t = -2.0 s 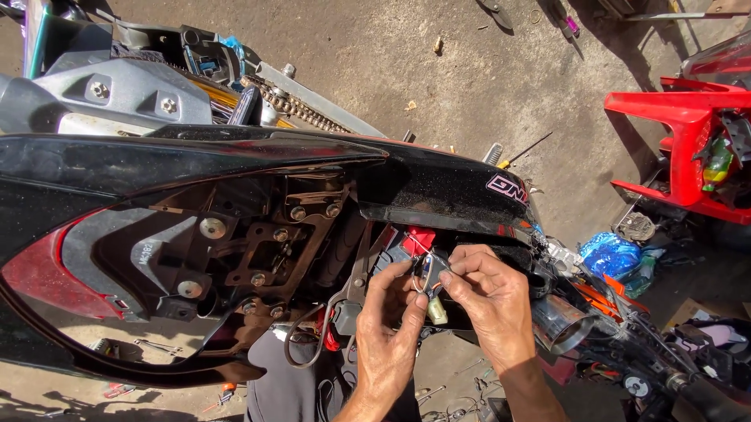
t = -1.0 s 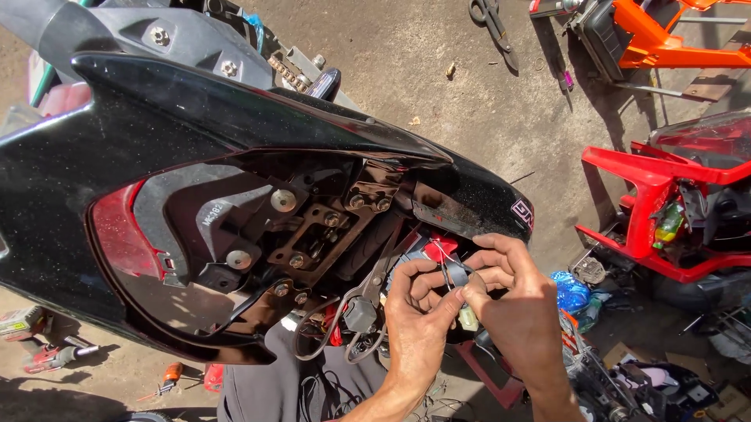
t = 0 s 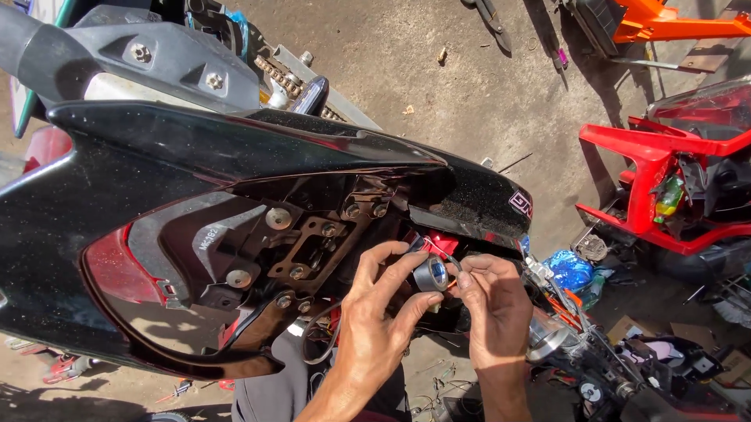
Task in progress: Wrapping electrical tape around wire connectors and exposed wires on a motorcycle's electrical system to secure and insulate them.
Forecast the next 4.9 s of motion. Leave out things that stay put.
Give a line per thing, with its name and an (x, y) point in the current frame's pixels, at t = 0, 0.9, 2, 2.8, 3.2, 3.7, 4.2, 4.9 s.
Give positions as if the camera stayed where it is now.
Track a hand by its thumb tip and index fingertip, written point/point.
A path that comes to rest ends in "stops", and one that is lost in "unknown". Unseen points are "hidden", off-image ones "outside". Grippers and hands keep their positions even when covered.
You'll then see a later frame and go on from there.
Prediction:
black electrical tape roll: (431, 275) (436, 288) (435, 311) (428, 315) (443, 303) (453, 281) (452, 279) (431, 284)
white connector with wires: (455, 285) (438, 320) (447, 316) (451, 305) (457, 300) (470, 306) (454, 303) (444, 292)
left hand: (436, 295)/(426, 254) (436, 313)/(433, 277) (436, 344)/(419, 301) (420, 332)/(423, 311) (446, 323)/(444, 289) (442, 305)/(445, 276) (449, 294)/(454, 273) (439, 299)/(432, 273)
right hand: (461, 280)/(468, 267) (442, 304)/(429, 291) (459, 287)/(441, 287) (464, 282)/(444, 283) (454, 300)/(454, 292) (475, 303)/(477, 290) (455, 316)/(464, 300) (445, 280)/(445, 264)

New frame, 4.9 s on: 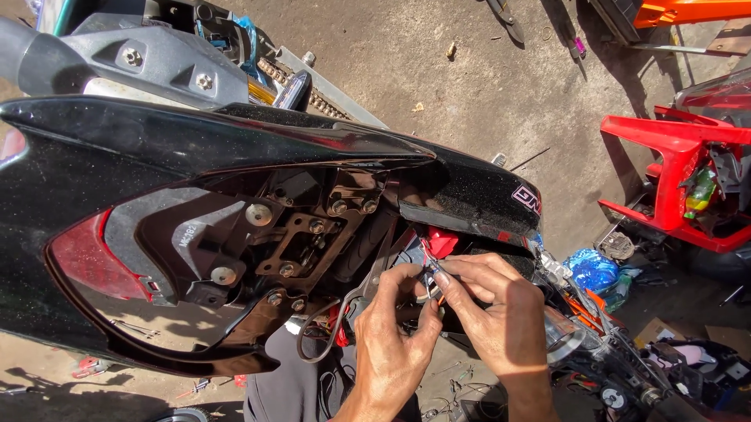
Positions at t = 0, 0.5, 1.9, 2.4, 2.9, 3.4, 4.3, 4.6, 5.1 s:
black electrical tape roll: (425, 285) (429, 271) (447, 276) (455, 298) (452, 303) (454, 301) (451, 302) (454, 295) (462, 298)
white connector with wires: (439, 293) (434, 310) (421, 294) (422, 297) (419, 300) (415, 295) (417, 281) stops
left hand: (432, 300)/(425, 273) (423, 291)/(416, 267) (434, 295)/(430, 273) (424, 300)/(428, 279) (418, 299)/(429, 281) (418, 296)/(430, 288) (416, 273)/(432, 273) (426, 280)/(432, 271) (417, 279)/(424, 279)
right hand: (439, 280)/(440, 264) (451, 273)/(448, 266) (455, 308)/(455, 287) (452, 321)/(454, 302) (460, 311)/(464, 295) (454, 305)/(459, 291) (444, 309)/(454, 286) (447, 304)/(454, 284) (463, 304)/(458, 280)

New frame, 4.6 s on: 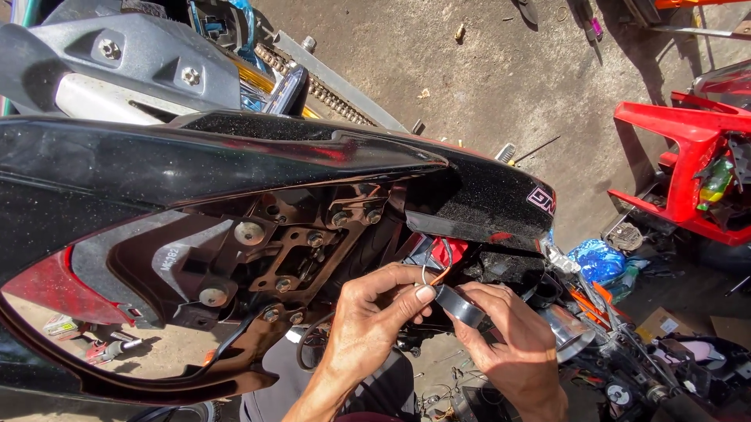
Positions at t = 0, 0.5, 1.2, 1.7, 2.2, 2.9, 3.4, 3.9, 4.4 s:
black electrical tape roll: (460, 306) (468, 307) (471, 293) (474, 263) (481, 255) (457, 312) (455, 328) (447, 325) (441, 323)
white connector with wires: (425, 292) (426, 296) (449, 310) (463, 308) (473, 309) (485, 311) (490, 309) (483, 306) (479, 307)
left hand: (431, 293)/(438, 281) (421, 291)/(429, 289) (439, 310)/(456, 290) (454, 307)/(464, 284) (464, 301)/(474, 273) (483, 324)/(460, 280) (466, 359)/(454, 341) (454, 348)/(438, 320) (447, 346)/(446, 299)
right hand: (453, 315)/(460, 294) (469, 314)/(465, 288) (449, 306)/(446, 278) (448, 334)/(475, 307) (469, 329)/(474, 297) (480, 331)/(488, 300) (494, 323)/(496, 307) (488, 322)/(477, 294) (481, 323)/(480, 297)

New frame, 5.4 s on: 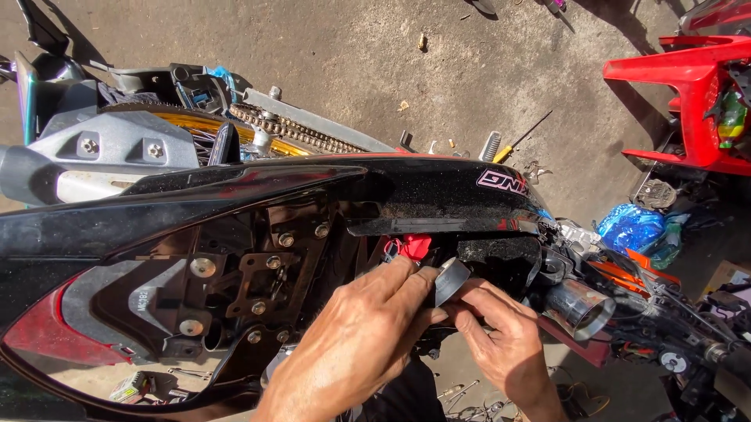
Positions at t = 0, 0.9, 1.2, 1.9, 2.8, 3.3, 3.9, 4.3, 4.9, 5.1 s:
black electrical tape roll: (447, 282) (475, 260) (474, 264) (452, 261) (423, 240) (398, 242) (396, 245) (437, 255) (439, 255) (449, 251)
white connector with wires: (446, 301) (456, 289) (454, 292) (461, 289) (430, 272) (434, 275) (428, 280) (430, 286) stops
left hand: (439, 313)/(439, 285) (441, 296)/(459, 244) (440, 290)/(454, 241) (455, 292)/(453, 270) (422, 282)/(412, 264) (393, 278)/(402, 265) (386, 282)/(398, 266) (392, 291)/(404, 271) (412, 293)/(418, 270) (415, 296)/(426, 270)
right hand: (455, 307)/(444, 285) (463, 299)/(485, 303) (454, 309)/(475, 294) (459, 303)/(471, 278) (448, 287)/(449, 265) (469, 276)/(471, 265) (462, 289)/(469, 275) (444, 297)/(454, 258) (456, 297)/(462, 276) (452, 297)/(485, 257)

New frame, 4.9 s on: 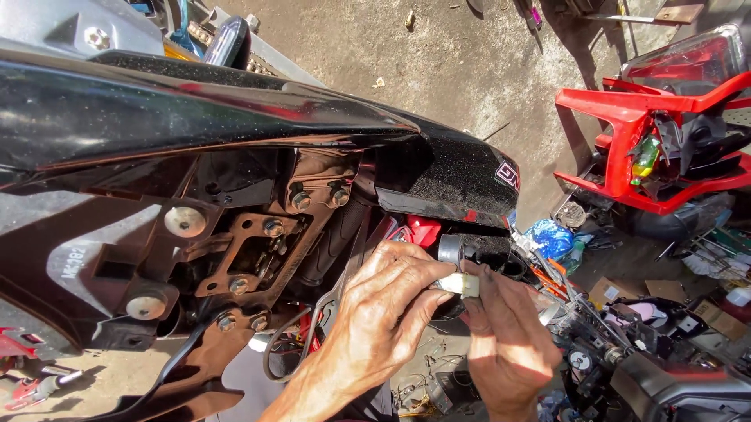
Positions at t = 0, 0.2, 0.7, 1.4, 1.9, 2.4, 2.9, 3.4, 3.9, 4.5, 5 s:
black electrical tape roll: (453, 252) (456, 248) (451, 311) (464, 265) (471, 242) (469, 242) (464, 243) (453, 279) (412, 346) (478, 261) (450, 287)
white connector with wires: (459, 284) (470, 288) (445, 257) (442, 283) (474, 292) (460, 287) (461, 289) (459, 307) (452, 295) (465, 306) (476, 295)
left hand: (446, 295)/(450, 268) (447, 298)/(458, 269) (425, 272)/(433, 252) (441, 295)/(446, 278) (446, 291)/(469, 250) (445, 286)/(462, 258) (443, 289)/(455, 257) (447, 314)/(425, 289) (414, 362)/(393, 351) (493, 266)/(479, 250) (463, 320)/(443, 295)
right hand: (466, 300)/(480, 278) (453, 298)/(494, 260) (453, 334)/(486, 315) (481, 294)/(493, 266) (473, 300)/(486, 291) (455, 303)/(475, 288) (456, 295)/(470, 287) (456, 319)/(465, 298) (454, 309)/(463, 288) (463, 313)/(473, 311) (471, 308)/(480, 289)

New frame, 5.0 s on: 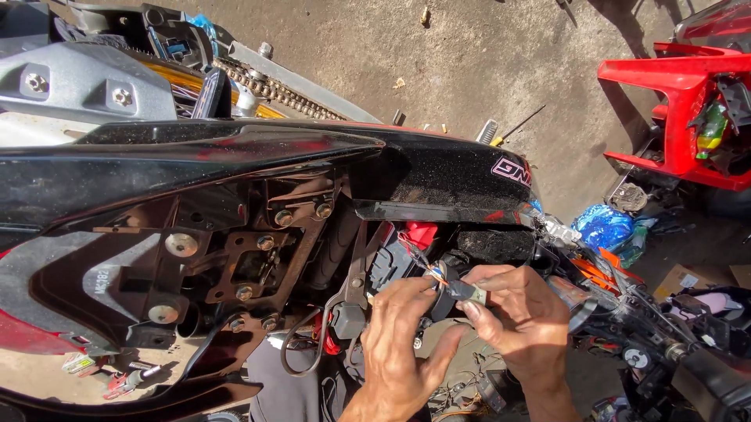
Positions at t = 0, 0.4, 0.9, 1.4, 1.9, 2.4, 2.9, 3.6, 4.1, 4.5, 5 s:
black electrical tape roll: (439, 287) (427, 302) (473, 259) (438, 299) (429, 313) (444, 279) (457, 251) (432, 272) (408, 313) (450, 268) (426, 298)
white connector with wires: (473, 294) (464, 300) (462, 306) (471, 301) (465, 298) (478, 310) (470, 298) (473, 296) (490, 282) (474, 309) (475, 312)
left hand: (454, 319)/(430, 295) (420, 334)/(420, 306) (480, 275)/(480, 244) (452, 316)/(430, 294) (425, 336)/(413, 309) (493, 261)/(480, 245) (443, 281)/(421, 262) (440, 293)/(425, 275) (407, 330)/(388, 303) (437, 295)/(450, 257) (439, 303)/(424, 267)
right hand: (468, 307)/(478, 288) (466, 314)/(463, 286) (461, 319)/(468, 309) (473, 310)/(460, 282) (466, 312)/(462, 288) (468, 317)/(484, 285) (474, 307)/(463, 286) (455, 303)/(456, 287) (465, 293)/(468, 272) (454, 299)/(459, 286) (444, 297)/(456, 289)

